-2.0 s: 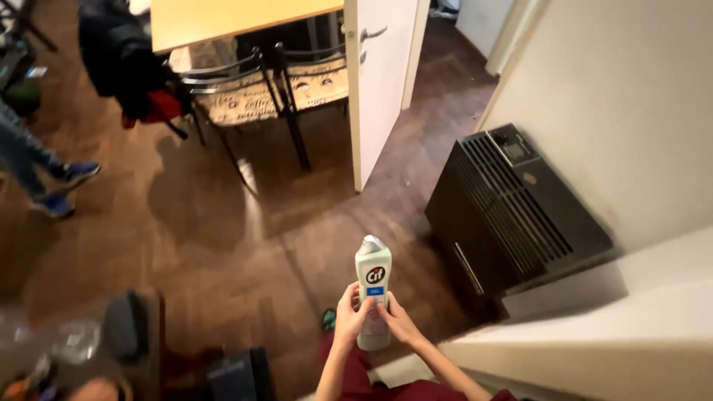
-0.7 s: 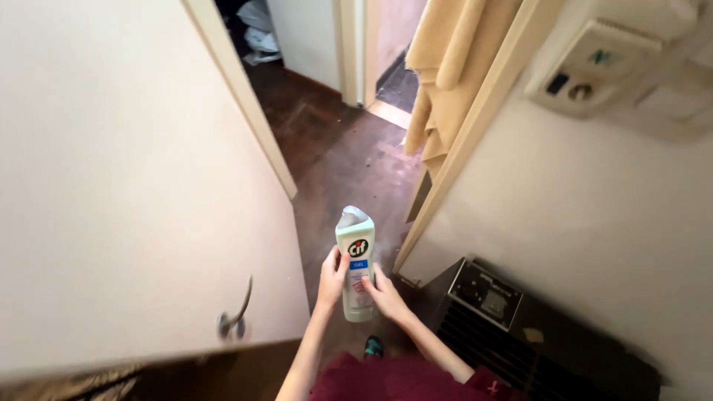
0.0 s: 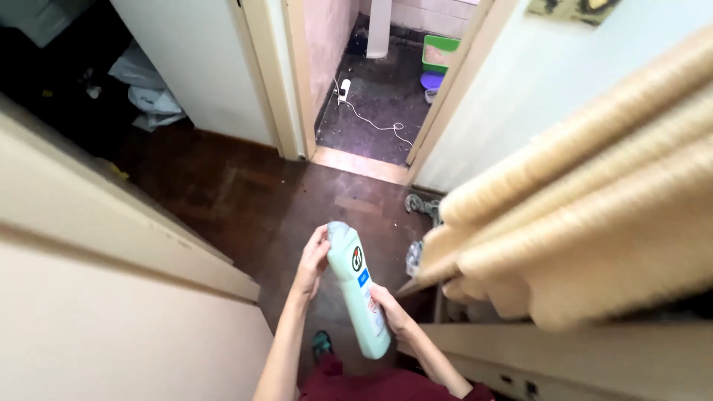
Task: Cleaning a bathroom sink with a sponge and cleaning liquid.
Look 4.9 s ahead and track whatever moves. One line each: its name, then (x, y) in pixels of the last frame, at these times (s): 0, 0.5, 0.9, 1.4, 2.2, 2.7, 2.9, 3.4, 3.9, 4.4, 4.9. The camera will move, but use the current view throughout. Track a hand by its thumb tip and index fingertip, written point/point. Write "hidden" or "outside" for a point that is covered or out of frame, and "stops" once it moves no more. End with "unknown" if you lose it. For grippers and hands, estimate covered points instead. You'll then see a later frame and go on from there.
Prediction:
Cif cleaner bottle: (359, 290) (323, 134) (345, 43) outside outside outside outside outside outside outside outside
left hand: (329, 242)/(337, 226) (303, 64)/(311, 70) outside outside outside outside outside outside outside outside outside
right hand: (370, 287)/(355, 289) (336, 145)/(324, 157) (356, 61)/(343, 72) outside/(377, 0) outside outside outside outside outside outside outside

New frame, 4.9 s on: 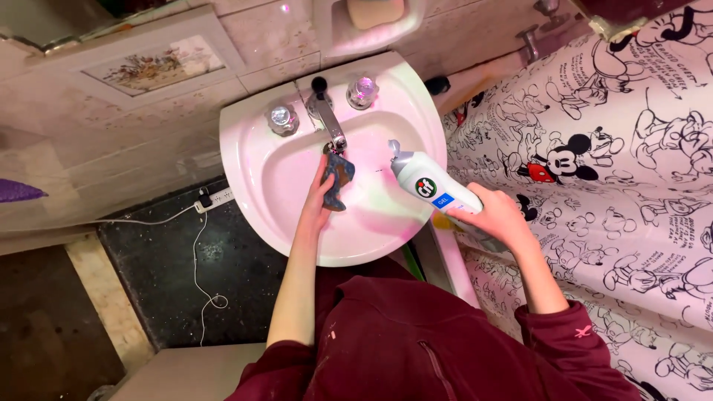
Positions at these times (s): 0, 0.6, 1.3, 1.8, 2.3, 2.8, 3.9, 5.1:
Cif cleaner bottle: (441, 197) (443, 199) (458, 197) (460, 187) (484, 189) (490, 195) (462, 198) (489, 279)
worn yellow and blue sponge: (336, 180) (344, 177) (372, 180) (384, 175) (378, 176) (358, 191) (435, 169) (400, 171)
left hand: (334, 176)/(326, 155) (349, 174)/(344, 178) (351, 161)/(374, 158) (362, 155)/(387, 152) (361, 163)/(383, 162) (355, 173)/(366, 179) (471, 191)/(454, 162) (425, 168)/(424, 172)
right hand: (449, 213)/(466, 200) (450, 215)/(466, 201) (459, 216)/(480, 200) (464, 204)/(487, 185) (469, 207)/(472, 194) (469, 202)/(482, 187) (449, 214)/(463, 200) (472, 274)/(492, 275)

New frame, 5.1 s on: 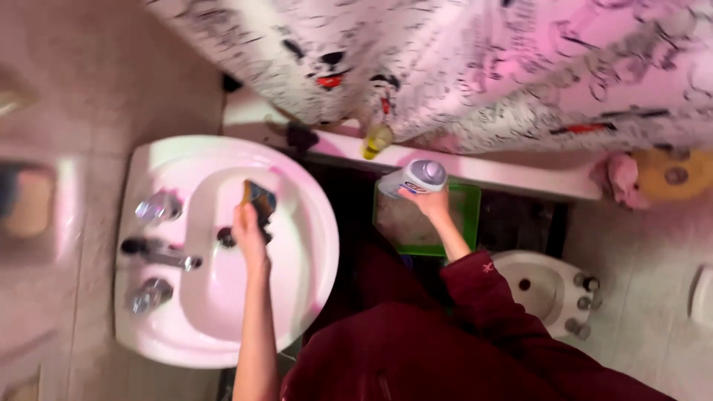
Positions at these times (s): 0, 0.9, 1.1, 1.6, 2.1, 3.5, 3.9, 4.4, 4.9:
Cif cleaner bottle: (412, 179) (414, 153) (415, 155) (411, 150) (411, 150) hidden hidden hidden hidden
worn yellow and blue sponge: (258, 206) (249, 215) (248, 215) (257, 224) (228, 270) (151, 239) (155, 249) (177, 273) (182, 248)
black drain plug on chain: (131, 245) (131, 245) (131, 245) (131, 245) (131, 245) (125, 269) (117, 285) stops
left hand: (246, 205)/(255, 202) (245, 212)/(244, 209) (244, 211)/(242, 208) (247, 216)/(251, 218) (210, 270)/(221, 265) (169, 249)/(141, 249) (178, 255)/(147, 254) (184, 264)/(171, 267) (189, 257)/(161, 252)
right hand: (399, 191)/(413, 171) (405, 161)/(414, 149) (406, 163)/(414, 152) (415, 188)/(419, 198) (257, 235)/(263, 238) (189, 229)/(194, 225) (186, 221)/(190, 216) (180, 227)/(191, 229) (182, 216)/(191, 221)

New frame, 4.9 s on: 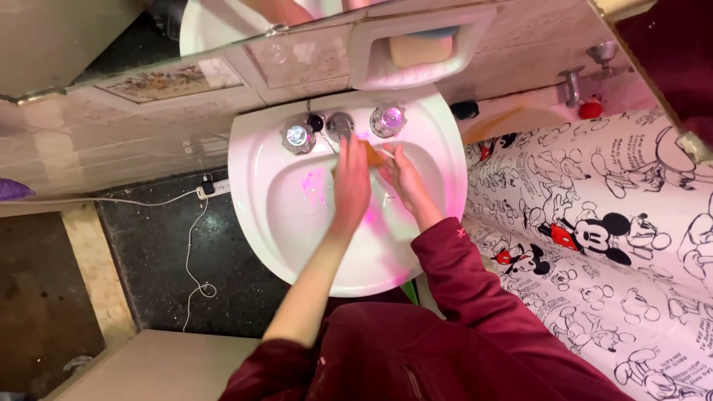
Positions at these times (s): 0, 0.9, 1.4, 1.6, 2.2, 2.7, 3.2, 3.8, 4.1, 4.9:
worn yellow and blue sponge: (368, 155) (343, 117) (344, 117) (346, 112) (350, 125) (356, 109) (386, 115) (420, 122) (417, 128) (389, 137)
left hand: (359, 163)/(359, 137) (359, 128)/(360, 116) (354, 113)/(350, 104) (363, 118)/(362, 113) (368, 146)/(361, 131) (366, 130)/(366, 114) (382, 93)/(389, 103) (413, 156)/(415, 149) (406, 160)/(408, 148) (399, 169)/(380, 142)
right hand: (401, 146)/(383, 145) (422, 154)/(403, 151) (423, 152)/(402, 151) (413, 142)/(411, 127) (389, 138)/(394, 102) (392, 136)/(395, 98) (394, 129)/(408, 97) (455, 115)/(450, 100) (426, 147)/(416, 130) (410, 139)/(405, 134)

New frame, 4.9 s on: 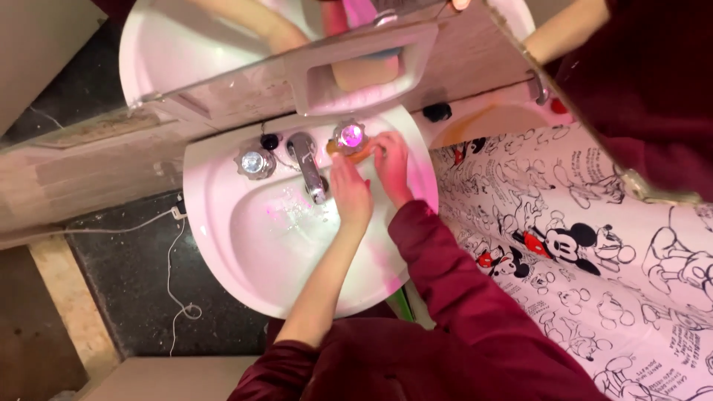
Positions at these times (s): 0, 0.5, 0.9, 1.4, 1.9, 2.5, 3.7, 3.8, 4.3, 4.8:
worn yellow and blue sponge: (352, 150) (363, 144) (377, 136) (401, 131) (420, 111) (425, 190) (383, 280) (327, 298) (382, 279) (228, 233)
left hand: (366, 182)/(344, 156) (363, 178)/(353, 158) (374, 172)/(375, 153) (394, 171)/(402, 145) (412, 120)/(416, 105) (432, 197)/(441, 182) (388, 302)/(384, 275) (327, 311)/(336, 293) (378, 292)/(380, 278) (244, 253)/(245, 245)
right hand: (374, 151)/(368, 147) (373, 160)/(372, 139) (383, 156)/(382, 132) (408, 145)/(410, 132) (457, 155)/(459, 140) (451, 208)/(451, 197) (438, 246)/(421, 234) stops

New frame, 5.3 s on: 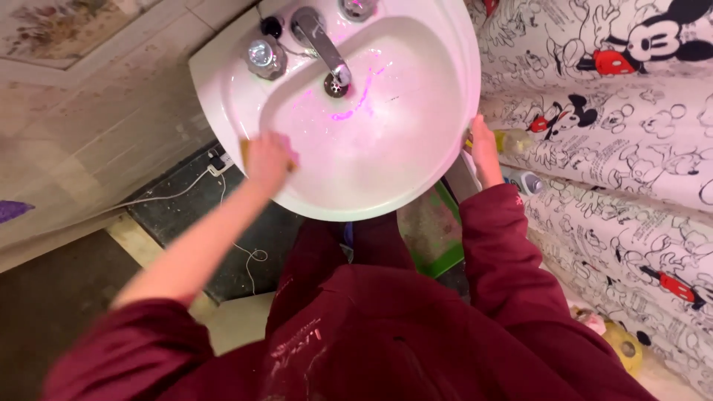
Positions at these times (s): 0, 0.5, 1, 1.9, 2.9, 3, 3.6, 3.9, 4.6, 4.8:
worn yellow and blue sponge: (265, 154) (224, 95) (238, 26) (234, 42) (272, 82) (298, 78) (344, 46) (315, 10) (244, 73) (244, 68)
left hand: (284, 163)/(284, 156) (243, 113)/(235, 90) (251, 85)/(237, 39) (242, 87)/(229, 53) (282, 105)/(275, 93) (304, 102)/(294, 85) (346, 61)/(331, 32) (314, 19)/outside (273, 90)/(256, 84) (267, 91)/(255, 82)
right hand: (481, 115)/(467, 113) (417, 140)/(422, 119) (298, 147)/(292, 126) (295, 155)/(290, 140) (307, 158)/(303, 142) (314, 156)/(311, 141) (387, 104)/(379, 96) (403, 91)/(394, 86) (386, 85)/(374, 85) (383, 91)/(371, 90)

